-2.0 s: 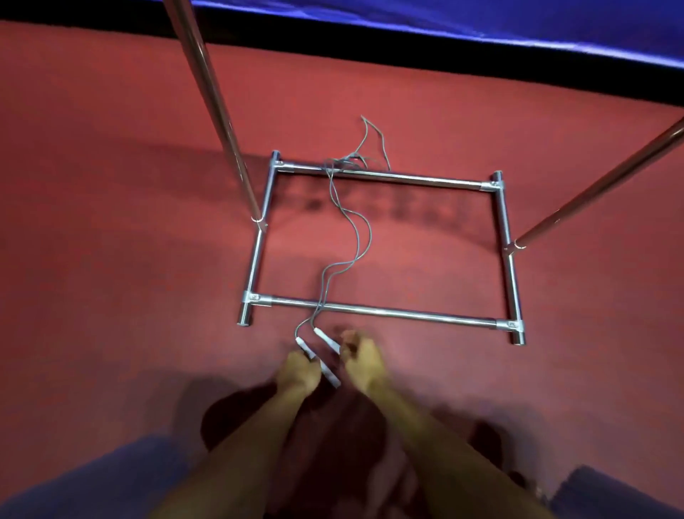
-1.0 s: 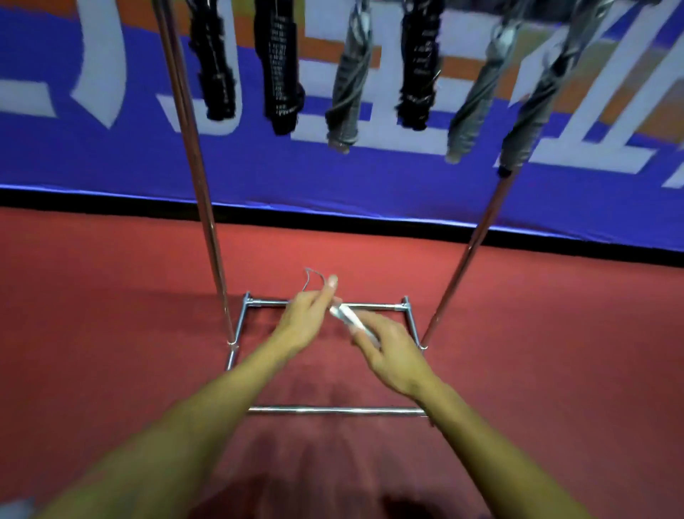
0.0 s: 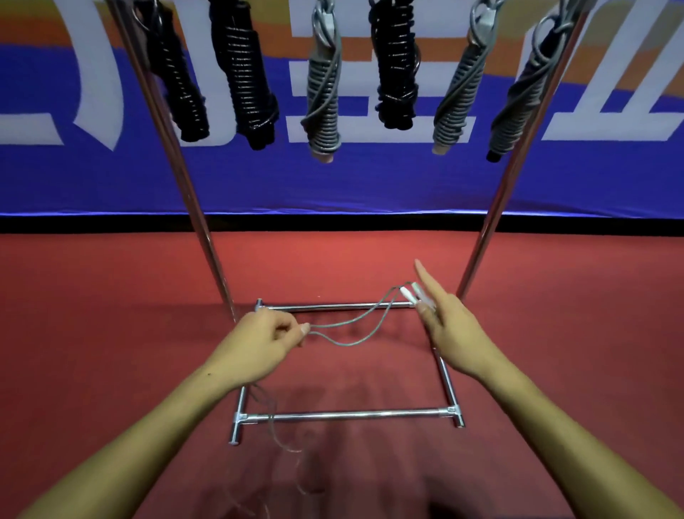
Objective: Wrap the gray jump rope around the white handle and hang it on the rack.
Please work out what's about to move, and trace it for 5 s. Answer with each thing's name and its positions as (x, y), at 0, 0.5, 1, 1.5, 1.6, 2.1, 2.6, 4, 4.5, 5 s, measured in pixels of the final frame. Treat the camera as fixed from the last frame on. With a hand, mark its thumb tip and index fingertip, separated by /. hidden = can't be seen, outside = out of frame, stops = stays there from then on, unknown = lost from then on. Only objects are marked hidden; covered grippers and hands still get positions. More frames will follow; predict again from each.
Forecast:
gray jump rope with white handles: (415, 296) (356, 314) (455, 298) (381, 322) (382, 311) (514, 267) (405, 310) (393, 318) (374, 349) (375, 316)
left hand: (308, 326)/(294, 350) (349, 329)/(320, 350) (304, 337)/(293, 353) (376, 298)/(355, 348) (381, 292)/(355, 338) (313, 384)/(291, 394) (347, 334)/(317, 364) (341, 326)/(318, 328) (362, 340)/(368, 340) (333, 299)/(340, 295)
right hand: (418, 303)/(415, 262) (358, 328)/(358, 348) (446, 302)/(445, 317) (354, 354)/(349, 329) (362, 331)/(362, 343) (496, 270)/(488, 290) (382, 339)/(382, 306) (386, 324)/(390, 338) (365, 368)/(371, 367) (386, 341)/(384, 319)

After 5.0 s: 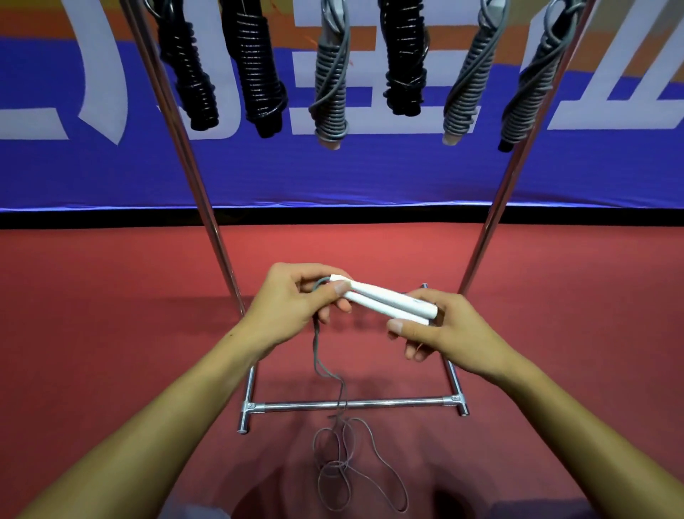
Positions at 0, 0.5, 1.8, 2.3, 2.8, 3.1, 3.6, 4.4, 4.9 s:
gray jump rope with white handles: (383, 302) (390, 260) (418, 311) (405, 287) (410, 284) (404, 283) (388, 269) (383, 284) (390, 330)
left hand: (341, 285)/(349, 281) (354, 261)/(358, 256) (368, 292)/(382, 293) (367, 278)/(378, 273) (382, 292)/(387, 262) (376, 293)/(385, 270) (359, 275)/(367, 256) (361, 282)/(365, 270) (375, 321)/(382, 316)
right hand: (394, 326)/(391, 305) (341, 338)/(352, 303) (394, 303)/(382, 291) (394, 275)/(382, 295) (397, 277)/(375, 298) (393, 270)/(375, 311) (374, 301)/(367, 307) (379, 320)/(381, 335) (393, 319)/(402, 324)

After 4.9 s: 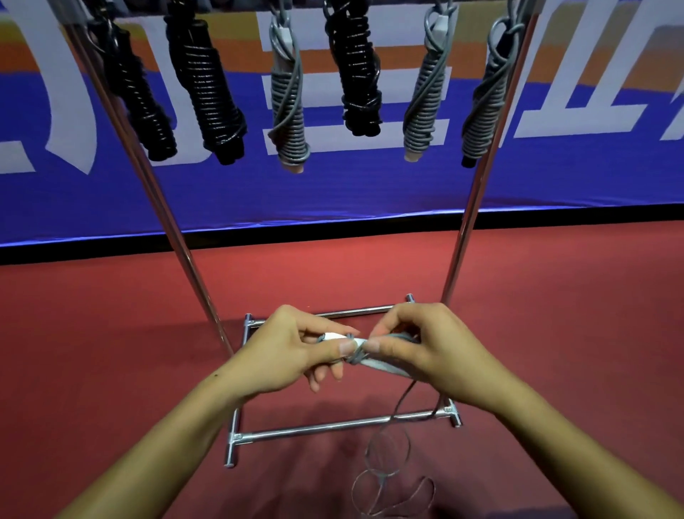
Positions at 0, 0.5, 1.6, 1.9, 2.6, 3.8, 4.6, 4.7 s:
gray jump rope with white handles: (366, 352) (387, 369) (377, 307) (383, 313) (381, 312) (365, 293) (355, 333) (359, 347)
left hand: (350, 343)/(357, 337) (350, 350)/(369, 336) (335, 307)/(352, 287) (349, 313)/(361, 292) (349, 316)/(364, 297) (325, 297)/(345, 279) (334, 330)/(349, 315) (338, 340)/(354, 328)
right hand: (366, 341)/(377, 345) (376, 342)/(384, 340) (358, 330)/(348, 337) (363, 313)/(358, 351) (367, 306)/(363, 359) (359, 346)/(343, 357) (370, 337)/(369, 337) (375, 342)/(371, 340)

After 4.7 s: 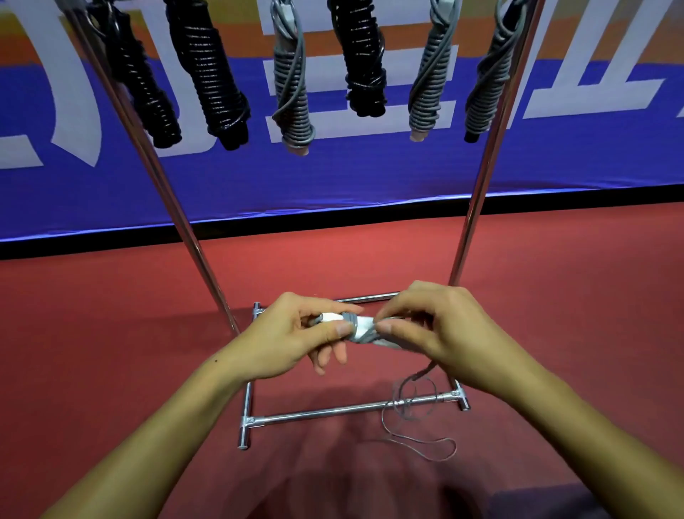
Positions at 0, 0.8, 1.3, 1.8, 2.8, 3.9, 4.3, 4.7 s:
gray jump rope with white handles: (367, 330) (400, 369) (379, 286) (384, 287) (373, 285) (361, 316) (377, 366) (386, 370)
left hand: (346, 323)/(361, 312) (360, 345)/(390, 319) (340, 288)/(359, 268) (354, 296)/(364, 271) (340, 290)/(354, 276) (342, 314)/(361, 308) (356, 351)/(377, 347) (349, 352)/(379, 331)
right hand: (382, 325)/(379, 322) (385, 346)/(388, 353) (369, 307)/(368, 319) (368, 296)/(364, 318) (367, 324)/(357, 331) (374, 327)/(373, 318) (379, 359)/(387, 352) (383, 338)/(390, 341)

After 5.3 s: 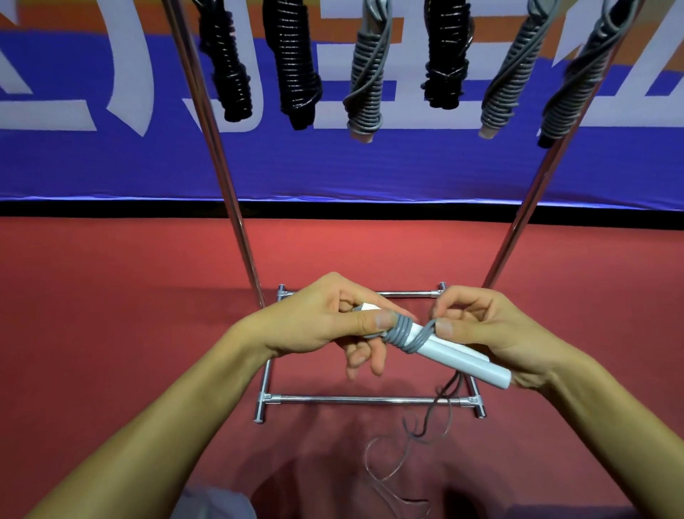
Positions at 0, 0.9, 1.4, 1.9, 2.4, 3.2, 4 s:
gray jump rope with white handles: (425, 342) (430, 288) (431, 280) (419, 277) (414, 268) (399, 285) (407, 315)
left hand: (387, 320)/(409, 320) (387, 282)/(407, 260) (396, 287)/(410, 260) (389, 278)/(404, 267) (384, 270)/(403, 256) (374, 284)/(391, 276) (385, 309)/(401, 303)
right hand: (432, 344)/(438, 326) (421, 310)/(417, 308) (426, 287)/(438, 321) (410, 293)/(410, 322) (418, 308)/(403, 312) (415, 317)/(425, 321) (422, 325)/(430, 309)

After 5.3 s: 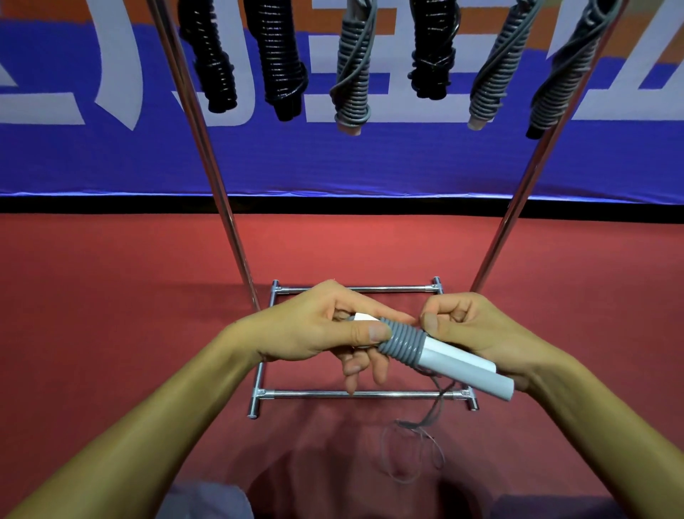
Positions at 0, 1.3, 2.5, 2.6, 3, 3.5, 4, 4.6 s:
gray jump rope with white handles: (425, 352) (416, 278) (393, 259) (392, 260) (396, 262) (390, 271) (388, 305) (410, 344)
left hand: (384, 331)/(413, 320) (385, 286)/(398, 260) (369, 261)/(382, 248) (369, 261)/(382, 248) (372, 263)/(386, 251) (366, 274)/(378, 250) (369, 302)/(384, 286) (385, 334)/(411, 316)
right hand: (429, 328)/(430, 338) (422, 277)/(424, 308) (411, 301)/(405, 308) (412, 307)/(399, 308) (415, 299)/(418, 309) (414, 307)/(416, 307) (417, 310)/(414, 304) (427, 327)/(425, 326)

